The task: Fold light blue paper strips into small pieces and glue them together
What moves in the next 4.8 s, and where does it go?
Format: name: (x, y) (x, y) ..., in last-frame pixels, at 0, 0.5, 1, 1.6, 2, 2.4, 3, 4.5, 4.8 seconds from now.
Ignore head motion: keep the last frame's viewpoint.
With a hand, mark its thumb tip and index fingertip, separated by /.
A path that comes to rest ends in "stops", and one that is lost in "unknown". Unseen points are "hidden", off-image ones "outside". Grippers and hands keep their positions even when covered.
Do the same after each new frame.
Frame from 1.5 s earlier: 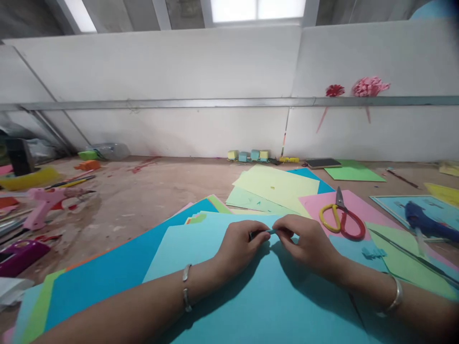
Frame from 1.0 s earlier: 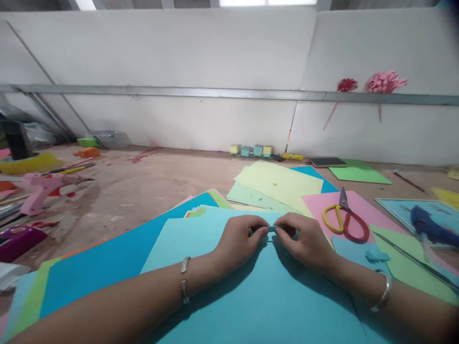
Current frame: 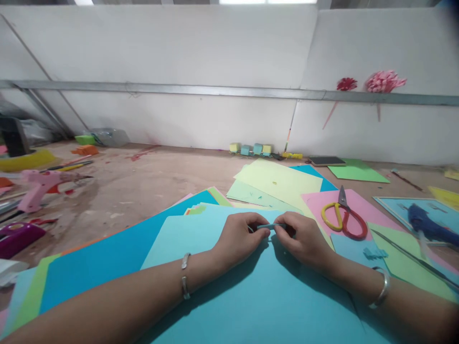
left hand: (266, 230)/(270, 229) (267, 231)/(271, 230) (268, 231)/(271, 231) (268, 232)/(272, 231) (267, 231)/(269, 236) (269, 234)/(272, 238) (268, 224)/(268, 229) (279, 239)/(276, 232) (270, 233)/(268, 230)
right hand: (279, 226)/(275, 232) (279, 226)/(278, 232) (280, 225)/(282, 234) (280, 224)/(280, 230) (279, 226)/(279, 233) (279, 226)/(281, 241) (279, 231)/(268, 229) (284, 226)/(289, 242) (282, 226)/(278, 234)

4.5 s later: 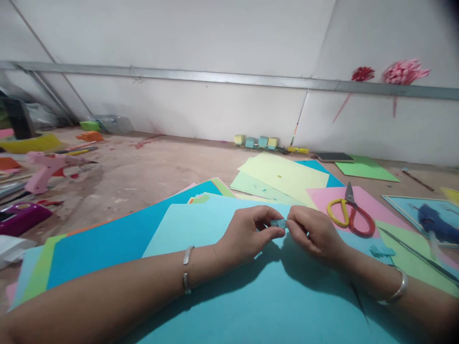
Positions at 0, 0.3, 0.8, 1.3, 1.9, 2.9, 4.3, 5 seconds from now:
light blue paper strip: (280, 224) (275, 220) (275, 222) (276, 216) (276, 217) (282, 226) (281, 228) (272, 213)
left hand: (284, 232)/(281, 224) (274, 225)/(272, 222) (275, 227)/(276, 225) (274, 219)/(272, 218) (274, 223)/(273, 222) (271, 227)/(273, 232) (274, 232)/(282, 236) (275, 216)/(277, 221)
right hand: (290, 218)/(295, 235) (287, 218)/(283, 227) (280, 220)/(276, 220) (285, 219)/(279, 221) (285, 218)/(283, 224) (283, 223)/(282, 231) (283, 221)/(281, 229) (282, 228)/(270, 207)

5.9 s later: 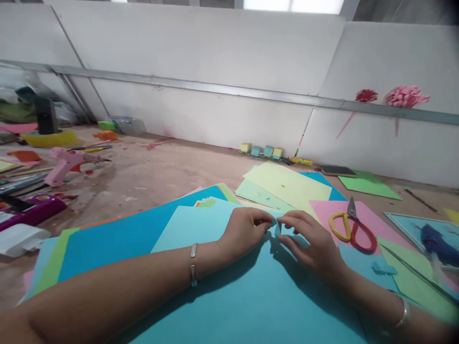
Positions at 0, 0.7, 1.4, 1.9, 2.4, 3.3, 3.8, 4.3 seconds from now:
light blue paper strip: (278, 228) (273, 237) (272, 239) (277, 229) (283, 223) (283, 219) (289, 224) (297, 244)
left hand: (267, 224)/(276, 224) (259, 231)/(275, 229) (257, 224)/(272, 221) (269, 229)/(277, 225) (290, 223)/(286, 227) (280, 226)/(279, 231) (288, 231)/(281, 241) (294, 252)/(288, 253)
right hand: (283, 234)/(277, 222) (284, 234)/(277, 236) (282, 235)/(275, 238) (283, 228)/(281, 227) (292, 223)/(284, 224) (290, 224)/(287, 212) (288, 227)/(291, 221) (299, 241)/(301, 231)

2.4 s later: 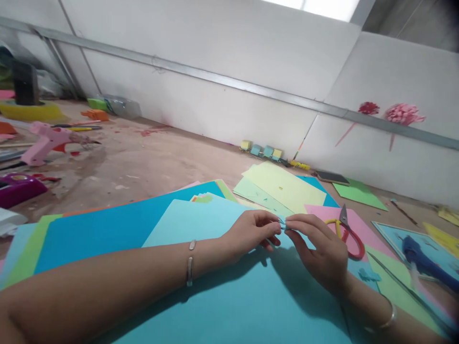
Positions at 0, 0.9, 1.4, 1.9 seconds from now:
light blue paper strip: (283, 226) (283, 223) (288, 228) (294, 248)
left hand: (290, 228)/(284, 230) (279, 230)/(278, 234) (287, 235)/(280, 245) (291, 256)/(284, 257)
right hand: (292, 228)/(284, 228) (289, 228)/(287, 216) (287, 231)/(290, 225) (297, 246)/(299, 235)

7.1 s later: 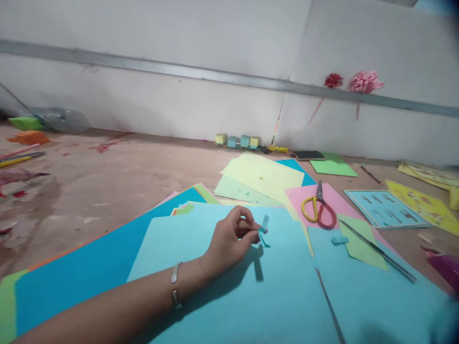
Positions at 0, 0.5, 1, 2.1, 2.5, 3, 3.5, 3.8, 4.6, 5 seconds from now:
light blue paper strip: (263, 233) (263, 229) (269, 229) (269, 235) (268, 237) (270, 241) (249, 215) (250, 217) (251, 219) (253, 221)
dark blue hot glue gun: hidden (291, 212) hidden (300, 215) (298, 215) (291, 219) (293, 231) (287, 237) stops
left hand: (258, 234)/(247, 226) (260, 229)/(251, 220) (260, 239)/(259, 222) (258, 239)/(261, 229) (257, 237)/(263, 240) (257, 245)/(268, 247) (241, 220)/(248, 217) (241, 220)/(250, 219) (240, 221)/(251, 222) (242, 224)/(254, 225)

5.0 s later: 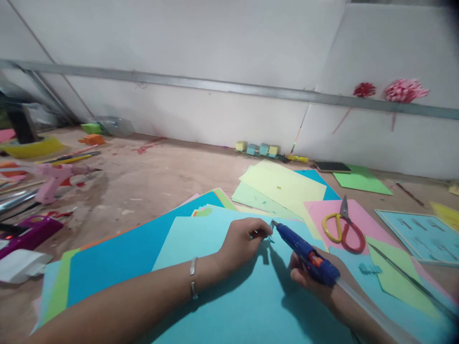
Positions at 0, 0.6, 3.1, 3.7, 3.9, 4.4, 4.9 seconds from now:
light blue paper strip: (270, 232) (269, 231) (284, 259) (282, 254) (288, 251) (285, 262) (287, 263)
dark blue hot glue gun: (308, 255) (308, 253) (309, 251) (323, 232) (323, 231) (315, 238) (315, 236)
left hand: (259, 234)/(271, 237) (256, 234)/(270, 236) (276, 260)/(279, 265) (280, 264)/(282, 251) (281, 254)/(281, 253) (291, 262)/(286, 248) (281, 260)/(296, 262)
right hand: (289, 269)/(296, 274) (290, 270)/(297, 276) (285, 267)/(293, 260) (293, 253)/(303, 254) (297, 248)/(304, 246) (290, 258)/(293, 256) (291, 256)/(293, 255)

